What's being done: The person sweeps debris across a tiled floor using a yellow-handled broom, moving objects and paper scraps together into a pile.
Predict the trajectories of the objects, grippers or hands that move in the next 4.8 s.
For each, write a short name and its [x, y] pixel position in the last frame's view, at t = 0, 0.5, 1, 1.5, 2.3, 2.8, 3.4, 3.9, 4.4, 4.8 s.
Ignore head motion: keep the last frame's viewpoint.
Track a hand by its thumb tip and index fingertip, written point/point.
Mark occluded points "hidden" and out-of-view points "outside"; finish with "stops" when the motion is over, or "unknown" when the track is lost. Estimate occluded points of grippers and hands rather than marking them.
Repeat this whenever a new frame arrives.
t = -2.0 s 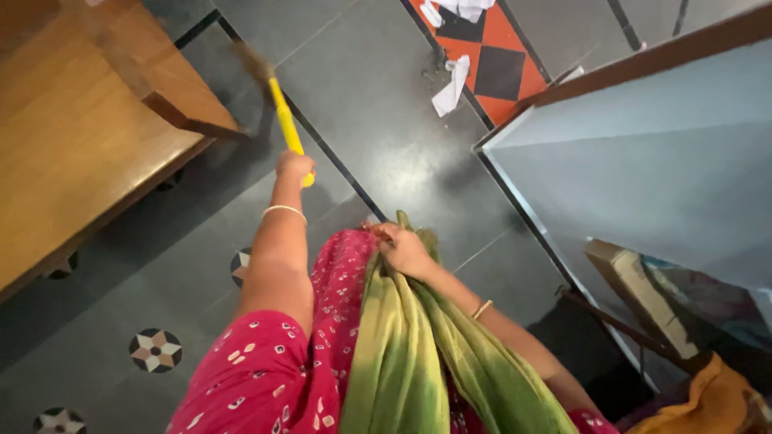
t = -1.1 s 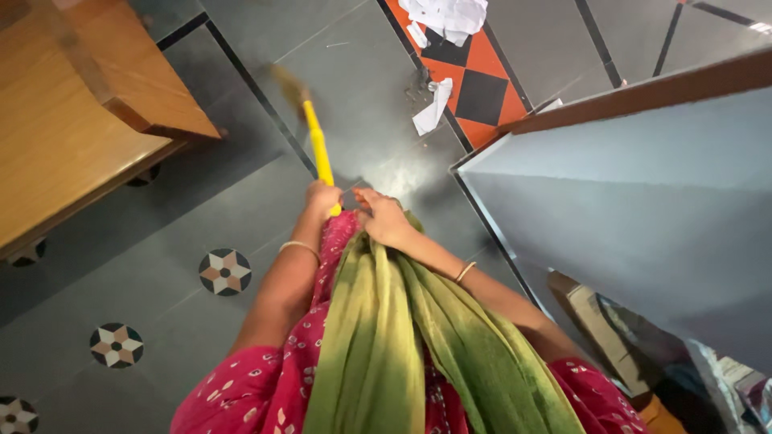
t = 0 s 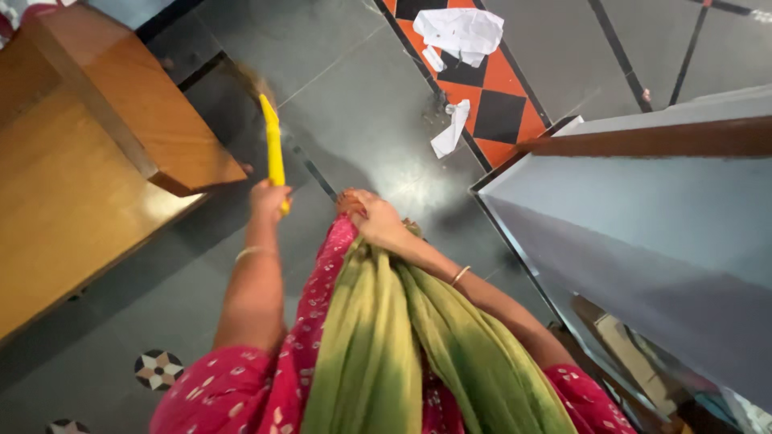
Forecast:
yellow-handled broom: [271, 130] [230, 124] [219, 42] outside [320, 53] [258, 84] [361, 64] [342, 126] [427, 93] [366, 124]
large crumpled white paper: [460, 33] [460, 33] [460, 33] [460, 33] [460, 33] [460, 33] [460, 33] [460, 33] [480, 35] [506, 19]
left hand: [292, 189]/[287, 184] [249, 124]/[246, 125] [247, 72]/[244, 73] [280, 60]/[276, 60] [272, 141]/[266, 117] [282, 144]/[277, 140] [329, 136]/[322, 121] [369, 169]/[367, 169] [404, 143]/[400, 136] [369, 173]/[363, 171]
right hand: [354, 215]/[349, 194] [328, 180]/[327, 165] [328, 168]/[328, 153] [319, 161]/[328, 139] [321, 154]/[323, 138] [333, 168]/[336, 151] [363, 191]/[364, 175] [408, 201]/[408, 183] [430, 211]/[429, 191] [432, 204]/[431, 186]

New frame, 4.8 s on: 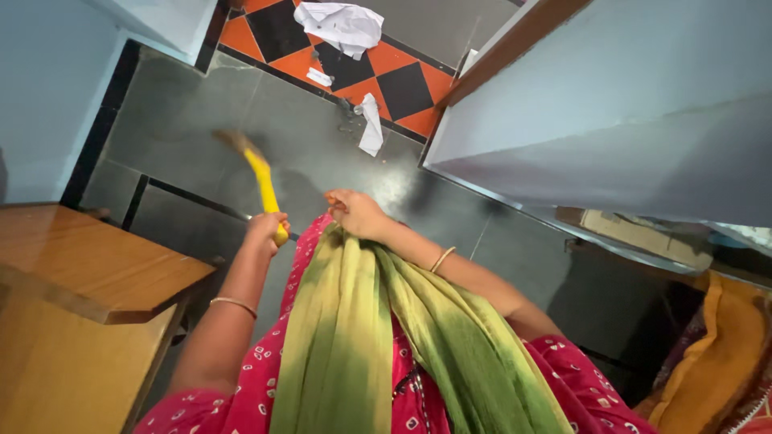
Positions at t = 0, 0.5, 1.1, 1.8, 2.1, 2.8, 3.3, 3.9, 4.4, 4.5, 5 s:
yellow-handled broom: [261, 172] [327, 133] [218, 92] [294, 14] [262, 3] [318, 46] [272, 77] [320, 66] [321, 196] [331, 187] [344, 109]
large crumpled white paper: [340, 25] [340, 25] [340, 25] outside outside outside outside [364, 11] [365, 29] stops
small white paper scrap: [320, 77] [320, 77] [320, 77] [320, 77] [320, 77] [344, 23] outside [360, 23] [365, 35] stops
left hand: [288, 212]/[284, 213] [347, 172]/[346, 172] [241, 143]/[237, 142] [290, 62]/[288, 63] [238, 70]/[239, 67] [309, 74]/[310, 75] [264, 113]/[265, 116] [299, 118]/[298, 114] [305, 200]/[307, 208] [320, 192]/[322, 199] [323, 144]/[324, 143]
right hand: [335, 212]/[328, 197] [351, 212]/[346, 201] [310, 168]/[306, 153] [287, 133]/[290, 122] [285, 122]/[290, 115] [282, 126]/[289, 117] [284, 135]/[292, 125] [300, 198]/[305, 186] [323, 226]/[337, 209] stops

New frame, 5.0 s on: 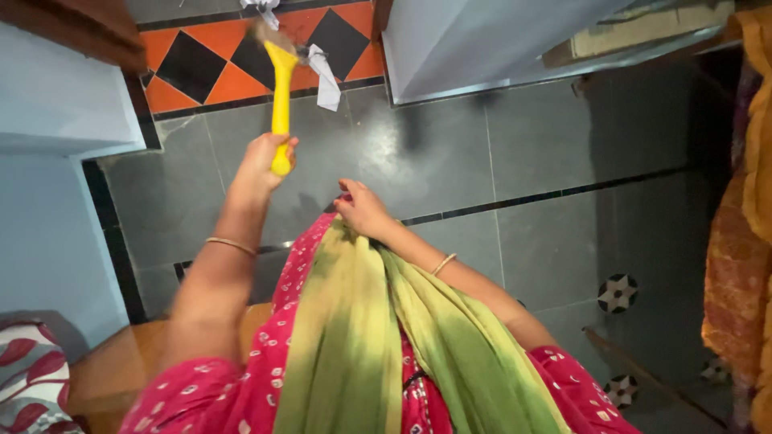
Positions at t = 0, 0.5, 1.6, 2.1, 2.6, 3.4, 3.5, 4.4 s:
yellow-handled broom: [282, 90] [322, 162] [244, 115] [188, 95] [230, 69] [238, 3] outside outside
long folded white paper: [324, 78] outside stops
left hand: [286, 136]/[287, 134] [262, 214]/[269, 188] [183, 164]/[193, 137] [127, 133]/[142, 123] [168, 143]/[183, 121] [224, 73]/[226, 64] [225, 89]/[229, 70] [218, 72]/[221, 64]
right hand: [336, 202]/[340, 182] [294, 186]/[300, 162] [241, 159]/[249, 143] [229, 155]/[237, 139] [224, 145]/[231, 128] [246, 128]/[253, 115] [252, 112]/[257, 98] [255, 85]/[257, 71]

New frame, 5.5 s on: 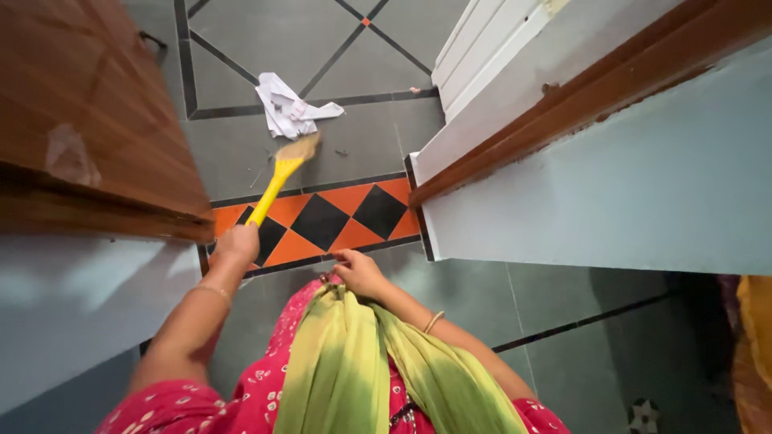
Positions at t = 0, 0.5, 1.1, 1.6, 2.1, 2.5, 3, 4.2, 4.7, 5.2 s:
yellow-handled broom: [277, 181] [270, 258] [249, 165] [253, 225] [241, 183] [240, 194] [256, 201] [318, 157] [291, 156] [302, 149]
left hand: [251, 236]/[250, 234] [217, 301]/[220, 300] [230, 204]/[223, 210] [200, 284]/[203, 279] [222, 220]/[211, 231] [245, 256]/[241, 255] [290, 225]/[286, 227] [332, 176]/[332, 180] [297, 186]/[300, 189] [304, 164]/[305, 167]
right hand: [336, 267]/[336, 253] [323, 262]/[323, 249] [317, 260]/[317, 248] [304, 254]/[305, 243] [299, 255]/[299, 245] [298, 234]/[296, 222] [323, 217]/[322, 209] [360, 190]/[357, 182] [338, 170]/[347, 148] [322, 157]/[332, 131]

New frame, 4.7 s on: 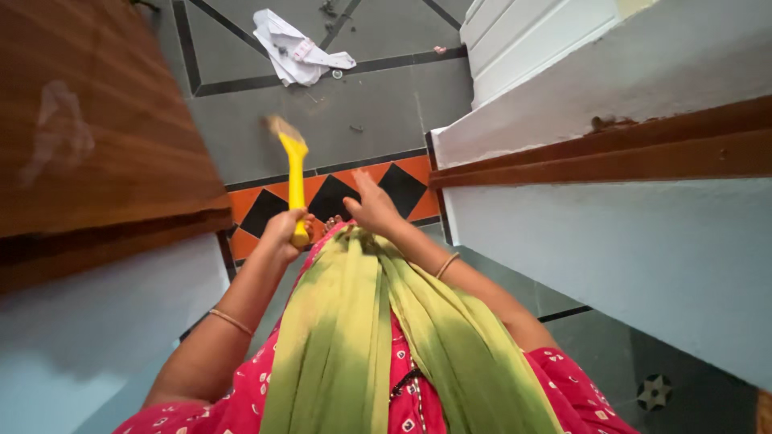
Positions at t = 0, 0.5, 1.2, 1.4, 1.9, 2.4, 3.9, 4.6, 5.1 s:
yellow-handled broom: [296, 175] [309, 157] [315, 177] [324, 215] [284, 129] [356, 176] [368, 184] [382, 280] [374, 276]
left hand: [304, 208]/[307, 211] [311, 174]/[313, 177] [277, 216]/[283, 204] [285, 238]/[291, 225] [252, 174]/[258, 166] [289, 221]/[292, 216] [336, 235]/[333, 221] [343, 311]/[344, 290] [318, 327]/[323, 301]
right hand: [346, 200]/[356, 171] [328, 191]/[338, 159] [313, 194]/[319, 162] [305, 197]/[311, 166] [320, 197]/[330, 166] [313, 187]/[322, 157] [383, 271]/[394, 243] [389, 333]/[398, 305] [357, 338]/[370, 310]

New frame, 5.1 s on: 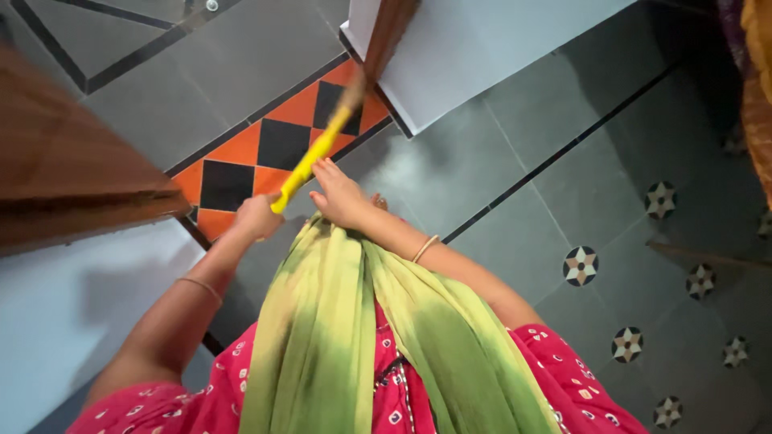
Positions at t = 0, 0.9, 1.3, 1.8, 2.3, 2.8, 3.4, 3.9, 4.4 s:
yellow-handled broom: [318, 148] [301, 146] [347, 212] [307, 152] [373, 200] [313, 144] [350, 202] [280, 136] [290, 191]
left hand: [284, 219]/[280, 195] [274, 217]/[270, 193] [324, 242]/[321, 225] [318, 212]/[301, 197] [355, 236]/[351, 221] [317, 197]/[307, 187] [329, 240]/[318, 222] [274, 198]/[270, 186] [251, 233]/[253, 215]
right hand: [314, 195]/[316, 164] [335, 202]/[340, 171] [369, 196]/[371, 164] [396, 197]/[395, 166] [398, 187]/[397, 154] [409, 188]/[407, 156] [377, 187]/[374, 156] [332, 182]/[331, 149] [303, 180]/[303, 148]

